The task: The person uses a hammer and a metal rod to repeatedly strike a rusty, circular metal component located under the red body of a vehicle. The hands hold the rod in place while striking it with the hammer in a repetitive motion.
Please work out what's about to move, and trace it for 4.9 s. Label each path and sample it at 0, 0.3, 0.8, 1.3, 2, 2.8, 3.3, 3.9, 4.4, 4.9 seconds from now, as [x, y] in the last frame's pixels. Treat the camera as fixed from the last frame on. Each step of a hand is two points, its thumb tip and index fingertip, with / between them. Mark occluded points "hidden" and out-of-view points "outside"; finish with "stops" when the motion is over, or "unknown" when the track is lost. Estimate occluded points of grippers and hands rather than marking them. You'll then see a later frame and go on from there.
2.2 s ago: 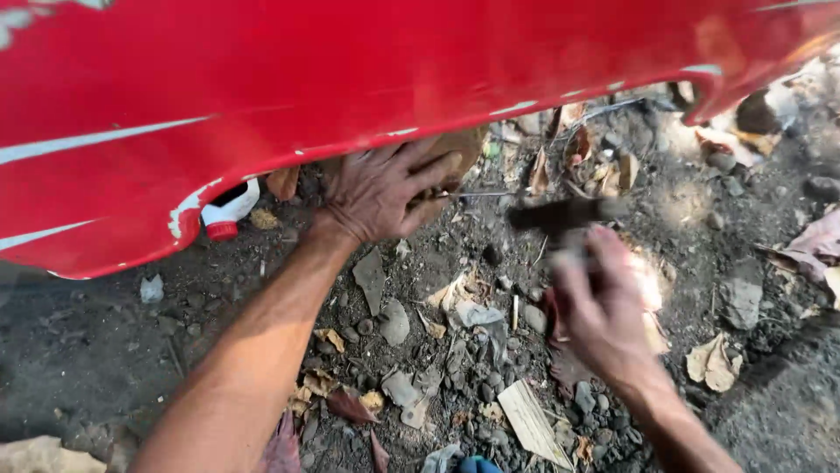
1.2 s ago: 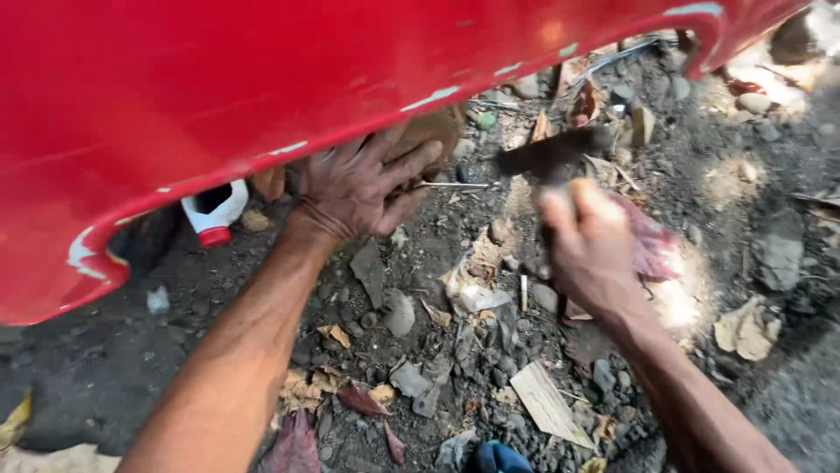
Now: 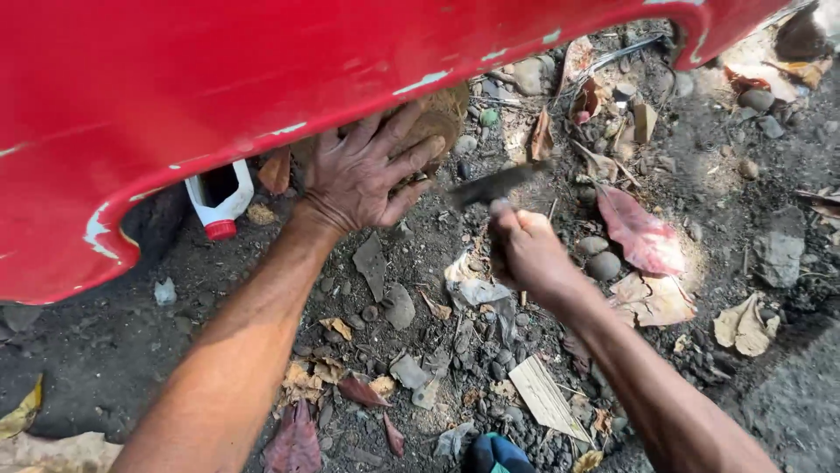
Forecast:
short metal hammer: [499, 188] [651, 142] [595, 167] [450, 285] [451, 304] [432, 305] [432, 308] [596, 166] [727, 206] [664, 184]
thin metal wrench: [438, 169] [433, 165] hidden hidden [441, 178] [462, 177] [464, 171] [476, 182] [462, 187] [455, 186]
rusty brake drum: [407, 129] [405, 124] [396, 121] [409, 122] [408, 117] [413, 120] [415, 121] [426, 140] [426, 136] [418, 133]
left hand: [426, 175]/[440, 139] [424, 175]/[436, 142] [424, 176]/[435, 138] [429, 186]/[437, 140] [419, 191]/[432, 143] [419, 189]/[436, 135] [428, 176]/[431, 149] [428, 181]/[434, 154] [428, 184]/[435, 157] [430, 180]/[436, 148]
right hand: [516, 186]/[515, 225] [635, 150]/[602, 192] [574, 173]/[560, 212] [459, 292]/[478, 292] [475, 178]/[468, 184] [434, 326]/[448, 304] [448, 339]/[452, 305] [556, 207]/[558, 204] [641, 208]/[629, 206] [599, 192]/[576, 207]

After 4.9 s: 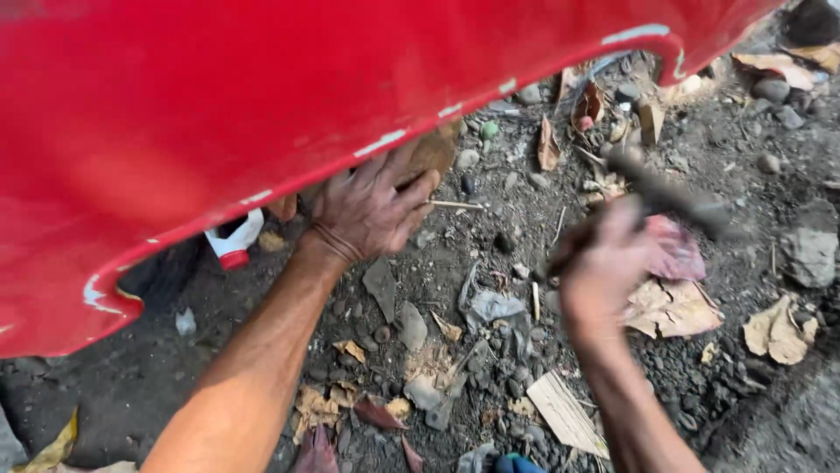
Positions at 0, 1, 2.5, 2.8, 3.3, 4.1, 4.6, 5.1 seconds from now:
short metal hammer: [659, 200] [510, 196] [462, 318] [451, 318] [451, 318] [451, 318] [451, 318] [457, 299]
thin metal wrench: [454, 205] hidden hidden [427, 191] [393, 198] [408, 192] [403, 192] [439, 164]
rusty brake drum: [413, 155] [417, 151] [373, 135] [367, 153] [359, 147] [384, 158] [381, 158] [393, 152]
left hand: [429, 200]/[432, 169] [425, 200]/[432, 170] [375, 218]/[334, 177] [386, 214]/[332, 178] [386, 217]/[359, 207] [417, 219]/[341, 131] [410, 209]/[341, 129] [404, 202]/[357, 136]
right hand: [598, 205]/[576, 221] [507, 210]/[512, 239] [478, 330]/[495, 322] [469, 210]/[490, 176] [439, 175]/[425, 173] [441, 174]/[434, 165] [436, 183]/[438, 171] [472, 311]/[493, 289]

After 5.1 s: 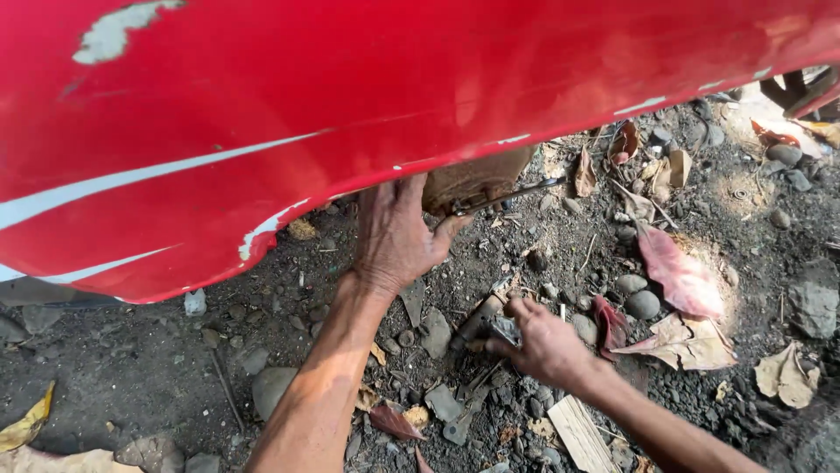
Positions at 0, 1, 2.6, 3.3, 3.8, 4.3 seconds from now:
short metal hammer: [483, 326] [403, 385] [626, 232] [661, 211] [648, 251] [564, 214]
thin metal wrench: [509, 196] [517, 206] [508, 215] [480, 217] [499, 217] [484, 227]
rusty brake drum: [466, 177] [481, 197] [478, 206] [470, 195] [479, 187] [471, 188]
left hand: [465, 225]/[437, 157] [474, 225]/[459, 174] [453, 210]/[488, 187] [471, 223]/[489, 190] [465, 216]/[483, 185] [462, 218]/[484, 190]
right hand: [495, 340]/[516, 321] [426, 423]/[437, 360] [605, 270]/[609, 264] [630, 244]/[637, 266] [600, 254]/[612, 247] [567, 243]/[565, 273]

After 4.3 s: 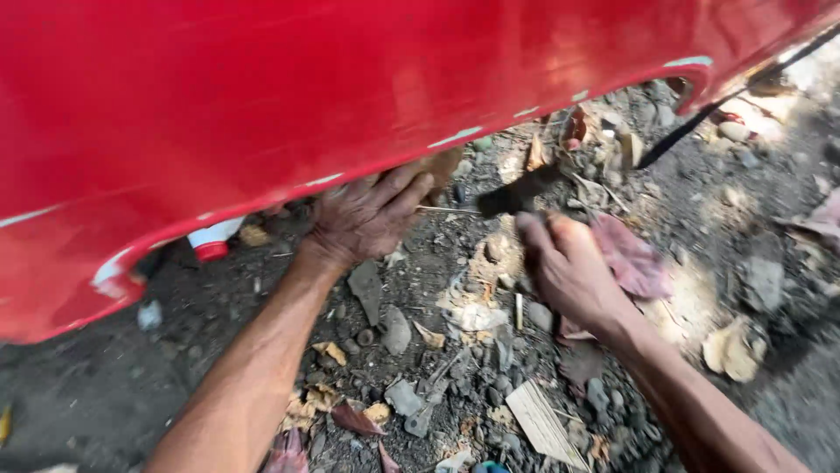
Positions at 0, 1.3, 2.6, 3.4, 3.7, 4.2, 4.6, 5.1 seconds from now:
short metal hammer: [522, 194] [601, 201] [557, 212] [589, 215] [729, 178] [691, 180] [505, 261] [453, 334]
rusty brake drum: [430, 171] [439, 169] [430, 158] [440, 161] [430, 154] [431, 153] [433, 158] [433, 150]
left hand: [424, 203]/[443, 173] [434, 212]/[460, 181] [434, 205]/[452, 171] [437, 204]/[454, 167] [429, 206]/[437, 168] [431, 204]/[445, 165] [430, 204]/[442, 169] [447, 204]/[445, 197]
right hand: [530, 223]/[530, 254] [568, 244]/[555, 253] [538, 236]/[542, 261] [558, 233]/[549, 255] [683, 189]/[635, 226] [651, 187]/[618, 231] [486, 281]/[505, 288] [447, 225]/[449, 216]

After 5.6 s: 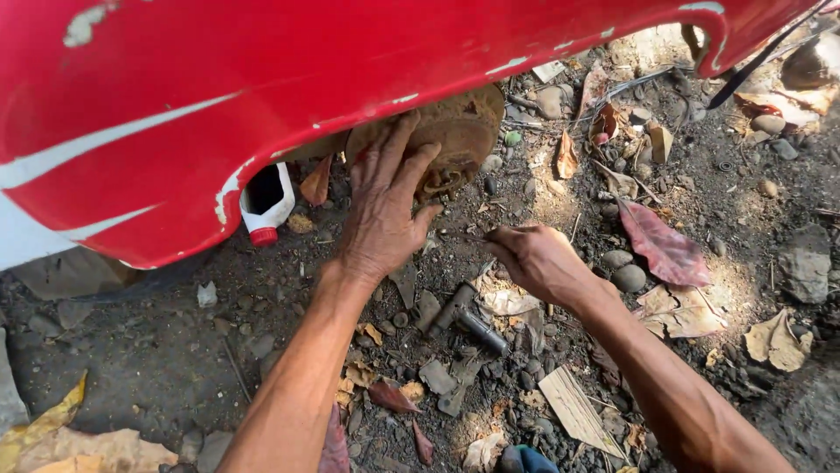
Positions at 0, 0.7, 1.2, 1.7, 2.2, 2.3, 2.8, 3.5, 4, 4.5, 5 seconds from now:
thin metal wrench: [488, 238] [480, 316] [501, 288] [492, 308] [476, 312] [481, 324] [453, 339] [487, 311] [506, 296] [497, 215] [455, 193]
rusty brake drum: [440, 138] [429, 133] [433, 143] [433, 133] [446, 152] [450, 148] [446, 163] [433, 153] [431, 150] [428, 127] [426, 131]
left hand: [439, 208]/[439, 150] [453, 175]/[438, 166] [462, 197]/[413, 139] [444, 183]/[439, 128] [431, 177]/[423, 146] [410, 175]/[389, 170] [417, 160]/[402, 146] [414, 148]/[363, 141] [405, 149]/[386, 148] [402, 170]/[364, 137] [458, 195]/[381, 128]
right hand: [487, 248]/[491, 254] [500, 324]/[504, 331] [521, 301]/[515, 303] [508, 321]/[510, 327] [490, 326]/[499, 336] [494, 329]/[500, 341] [472, 352]/[473, 350] [504, 324]/[501, 325] [508, 304]/[503, 301] [514, 229]/[510, 236] [486, 184]/[492, 189]

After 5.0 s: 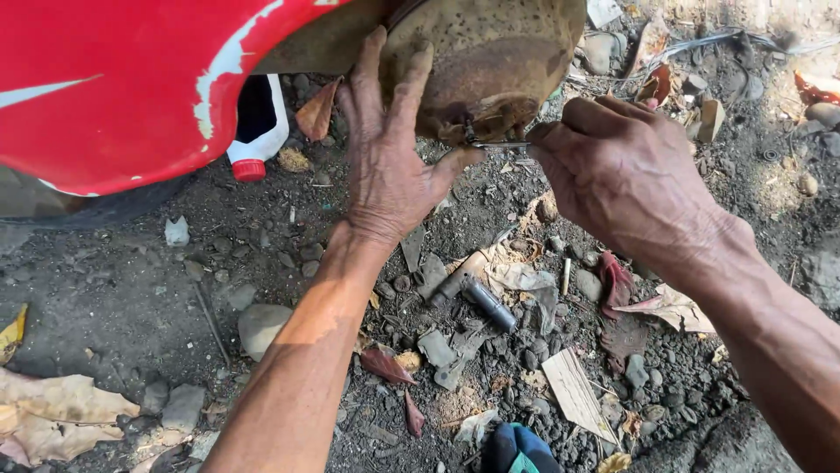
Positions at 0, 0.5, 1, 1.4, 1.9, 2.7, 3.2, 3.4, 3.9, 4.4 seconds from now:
short metal hammer: [474, 290] [474, 290] [474, 290] [474, 290] [471, 273] [608, 65] [608, 46] [601, 70] [529, 198] [527, 163]
thin metal wrench: [503, 145] [495, 121] [487, 129] [542, 118] [544, 114] [500, 99] [524, 114] [515, 105] [551, 96] [548, 102]
rusty brake drum: [479, 66] [476, 50] [476, 95] [486, 97] [510, 70] [492, 42] [494, 59] [492, 42] [501, 67] [514, 82]
left hand: [496, 150]/[430, 50] [483, 131]/[427, 44] [468, 144]/[417, 59] [479, 137]/[431, 53] [485, 142]/[476, 25] [478, 112]/[480, 22] [473, 114]/[477, 32] [475, 112]/[480, 29] [488, 120]/[492, 82] [479, 130]/[490, 76]
right hand: [544, 139]/[545, 148] [551, 99]/[564, 115] [513, 117]/[561, 125] [552, 117]/[578, 86] [480, 304]/[492, 273] [633, 140]/[643, 76] [621, 89]/[614, 76] [625, 119]/[629, 71] [536, 228]/[558, 238] [526, 201]/[540, 204]

